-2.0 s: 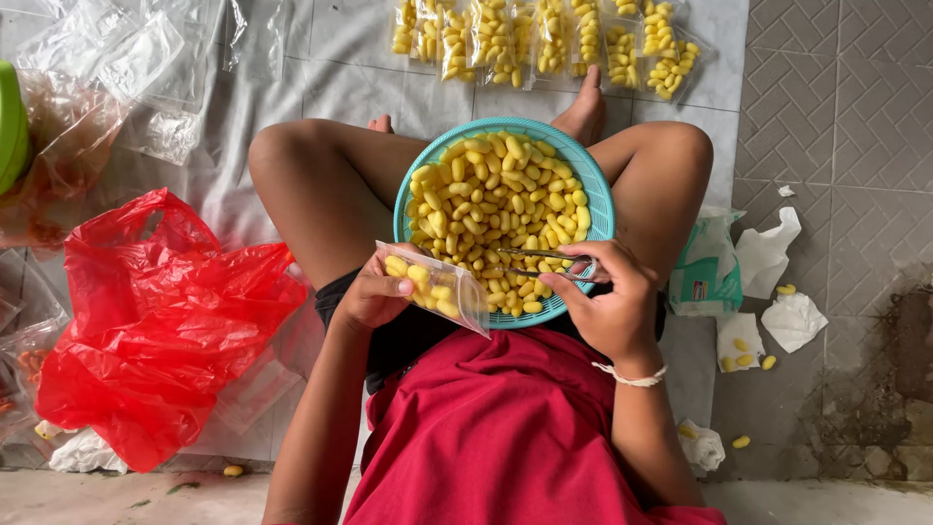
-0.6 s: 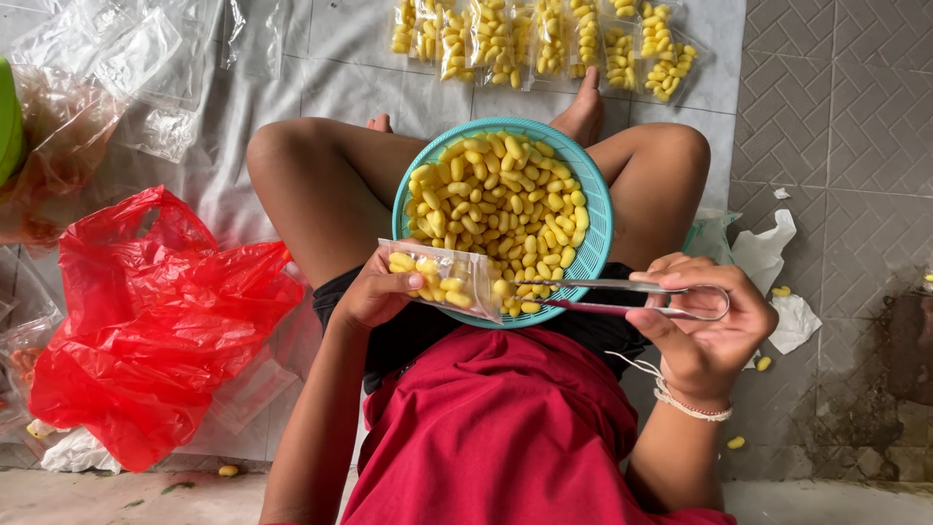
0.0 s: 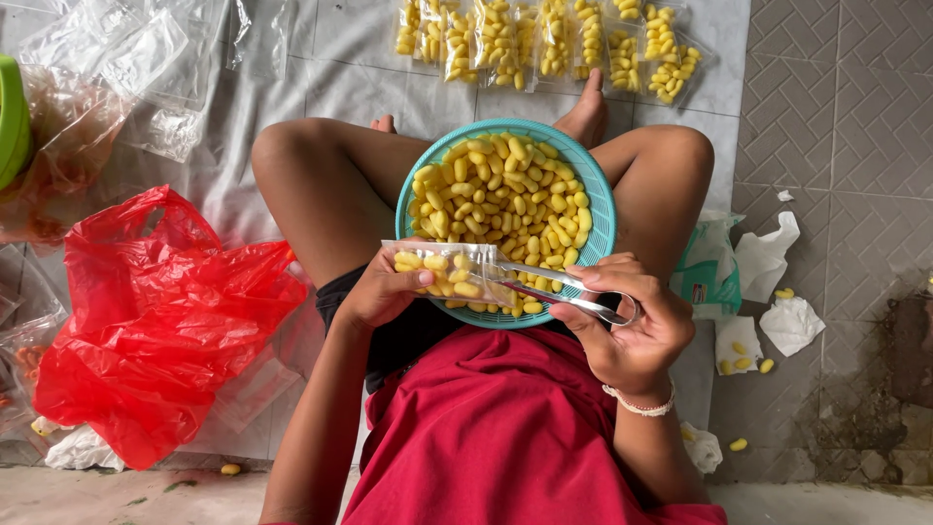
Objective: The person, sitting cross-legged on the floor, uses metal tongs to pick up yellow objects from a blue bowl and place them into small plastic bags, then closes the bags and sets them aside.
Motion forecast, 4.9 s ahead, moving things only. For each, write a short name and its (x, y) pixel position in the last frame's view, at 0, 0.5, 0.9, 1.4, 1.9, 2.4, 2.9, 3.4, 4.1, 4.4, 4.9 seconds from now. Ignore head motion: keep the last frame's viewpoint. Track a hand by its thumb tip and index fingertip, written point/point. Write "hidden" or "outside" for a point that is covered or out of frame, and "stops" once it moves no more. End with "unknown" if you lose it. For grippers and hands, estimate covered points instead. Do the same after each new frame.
metal tongs: (561, 289) (560, 288) (574, 287) (558, 285) (553, 283) (546, 280) (551, 281) (563, 279) (669, 243) (585, 242) (590, 240)
right hand: (549, 304)/(585, 287) (553, 301)/(587, 282) (564, 301)/(601, 275) (559, 296)/(591, 278) (556, 295)/(588, 274) (547, 291)/(578, 273) (554, 288)/(581, 269) (567, 288)/(602, 271) (670, 248)/(711, 249) (577, 253)/(614, 245) (583, 246)/(618, 241)

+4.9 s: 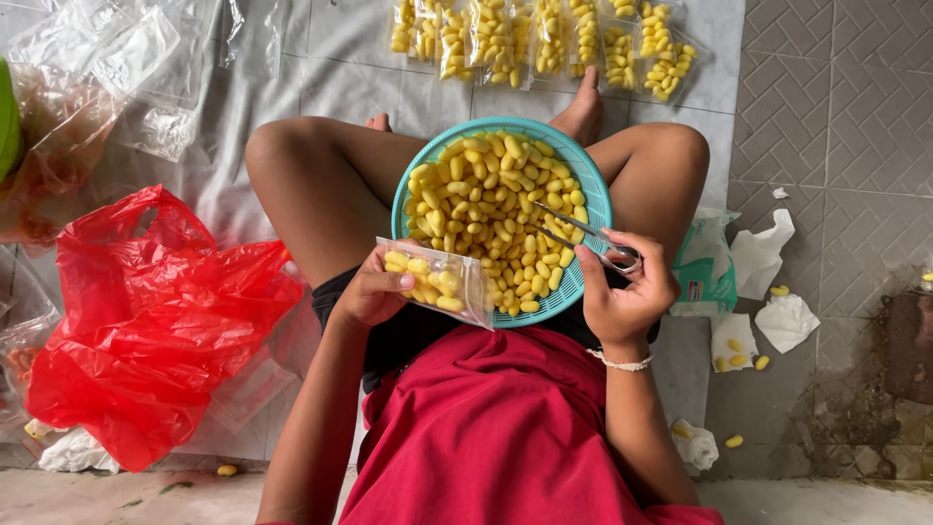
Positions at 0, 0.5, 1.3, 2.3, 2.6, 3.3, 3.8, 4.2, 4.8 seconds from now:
metal tongs: (586, 239) (617, 242) (571, 271) (578, 282) (575, 278) (637, 264) (553, 259) (599, 261) (580, 284)
yellow puffed piece: hidden hidden hidden hidden hidden hidden hidden (510, 228) (475, 268)
left hand: (413, 282)/(428, 261) (422, 276)/(434, 254) (436, 277)/(445, 251) (430, 277)/(444, 252) (431, 272)/(444, 250) (411, 270)/(423, 244) (398, 276)/(413, 254) (404, 271)/(416, 249) (414, 271)/(427, 251)
right hand: (579, 245)/(614, 240) (641, 245)/(668, 242) (578, 272)/(616, 262) (585, 291)/(624, 277) (569, 288)/(609, 275) (637, 285)/(686, 276) (544, 267)/(570, 260) (608, 266)/(640, 259) (607, 289)/(636, 276)

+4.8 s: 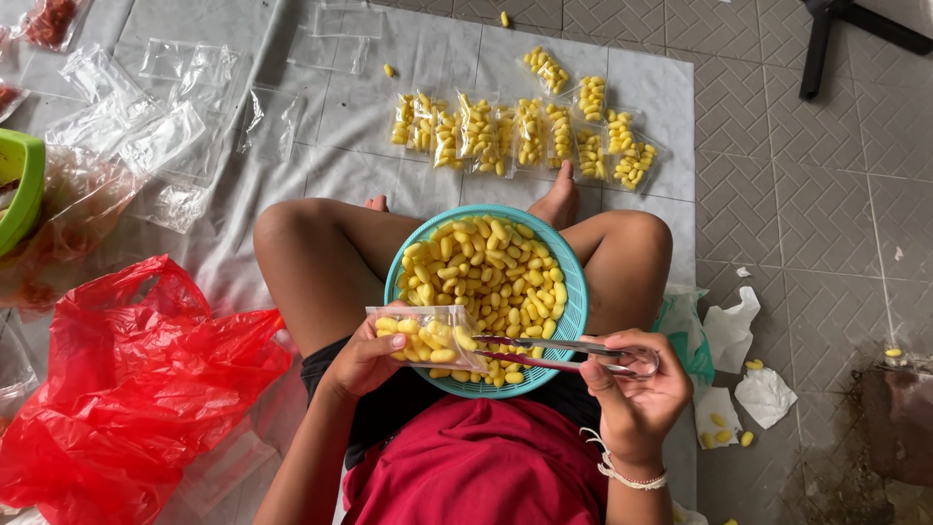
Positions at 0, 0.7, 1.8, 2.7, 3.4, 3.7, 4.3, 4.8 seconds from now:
metal tongs: (561, 354) (559, 356) (552, 288) (558, 309) (555, 337) (560, 338) (611, 302) hidden
small clear bag of yellow pieces: (424, 337) (426, 341) (421, 350) (422, 350) (433, 337) (432, 335) (472, 336) (499, 345)
yellow puffed piece: hidden hidden hidden (492, 281) (464, 319) hidden hidden hidden
left hand: (404, 341)/(418, 321) (408, 342)/(424, 321) (398, 345)/(414, 327) (400, 347)/(414, 327) (414, 351)/(417, 329) (411, 351)/(416, 326) (453, 355)/(448, 323) (493, 367)/(481, 331)
right hand: (586, 360)/(612, 347) (577, 363)/(600, 349) (555, 300)/(578, 295) (562, 319)/(588, 312) (576, 339)/(598, 334) (580, 351)/(610, 336) (619, 313)/(654, 309) (544, 318)/(534, 303)

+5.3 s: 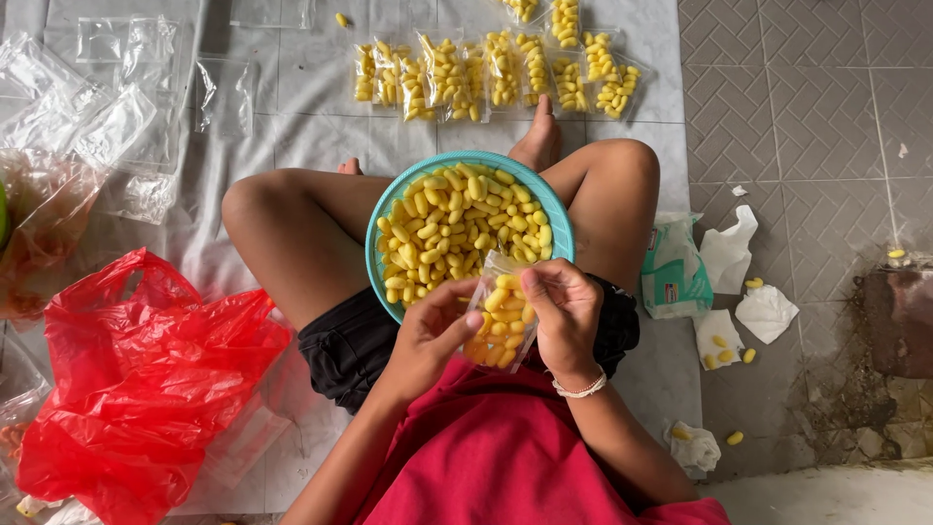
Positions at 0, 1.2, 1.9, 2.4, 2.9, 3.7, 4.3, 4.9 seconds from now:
left hand: (483, 314)/(492, 283) (488, 281)/(485, 281) (487, 280)/(483, 276) (494, 284)/(491, 278) (503, 292)/(497, 283) (491, 294)/(486, 295) (495, 297)/(487, 300) (498, 301)/(492, 302)
right hand: (527, 271)/(522, 280) (507, 284)/(504, 278) (519, 276)/(516, 274) (524, 280)/(524, 282) (517, 285)/(514, 287) (516, 298)/(517, 298) (518, 302)/(518, 299) (502, 301)/(504, 302)

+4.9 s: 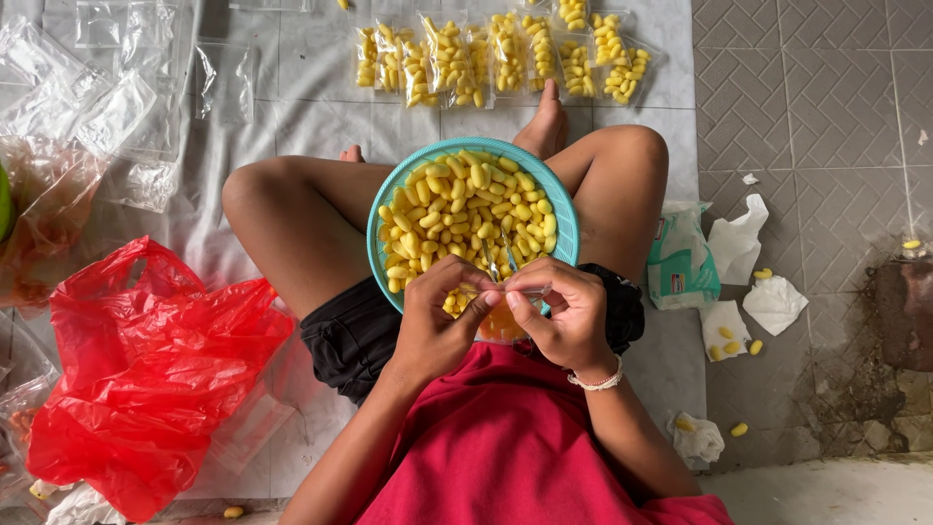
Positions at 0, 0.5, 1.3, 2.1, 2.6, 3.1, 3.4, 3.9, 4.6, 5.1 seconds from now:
small clear bag of yellow pieces: (504, 312) (509, 290) (497, 90) stops
small empty clear bag: (226, 82) (226, 82) (226, 82) (226, 82) (226, 82) (226, 82) (226, 82) (226, 82) (226, 82) (263, 109)
left hand: (500, 290)/(494, 291) (487, 276)/(464, 228) (353, 257)/(289, 207) (347, 333)/(327, 289) (333, 423)/(368, 348) (341, 402)/(357, 350) (367, 391)/(353, 351) (305, 127)/(261, 77) (263, 107)/(205, 103) (280, 135)/(220, 115)
right hand: (504, 291)/(506, 291) (516, 254)/(515, 260) (583, 231)/(634, 187) (586, 306)/(634, 237) (654, 306)/(590, 282) (547, 343)/(596, 268) (565, 276)/(624, 175) (601, 145)/(632, 139) (603, 130)/(624, 135) (610, 130)/(630, 136)

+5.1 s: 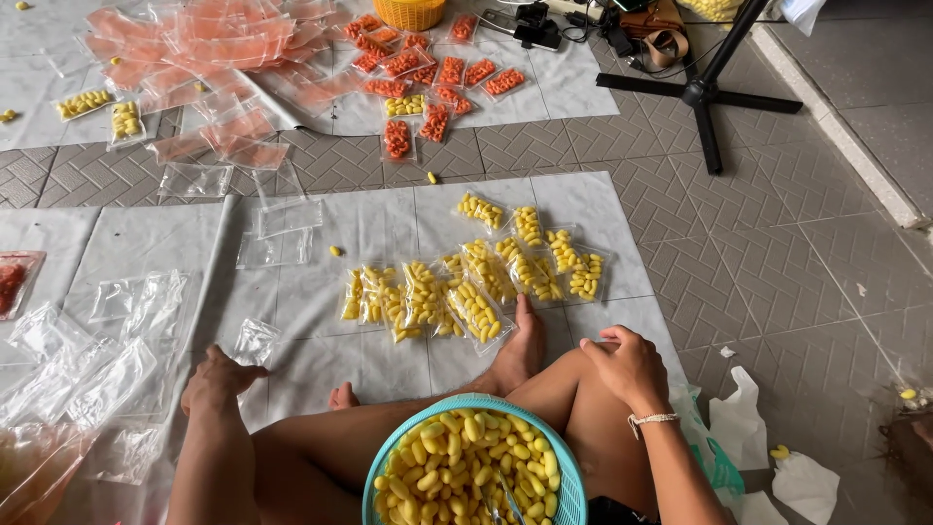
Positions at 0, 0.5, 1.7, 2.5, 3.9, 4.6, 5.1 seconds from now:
small empty clear bag: (255, 346) (298, 311) (452, 354) (440, 352) (445, 355) (390, 323) (319, 443)
left hand: (269, 372)/(212, 360) (303, 346)/(284, 302) (457, 377)/(444, 316) (448, 364)/(436, 334) (465, 391)/(448, 318) (408, 334)/(386, 292) (356, 443)/(334, 397)
right hand: (581, 343)/(601, 340) (577, 342)/(598, 336) (449, 344)/(443, 349) (446, 353)/(446, 357) (443, 355)/(446, 352) (516, 354)/(521, 337) (562, 476)/(568, 468)

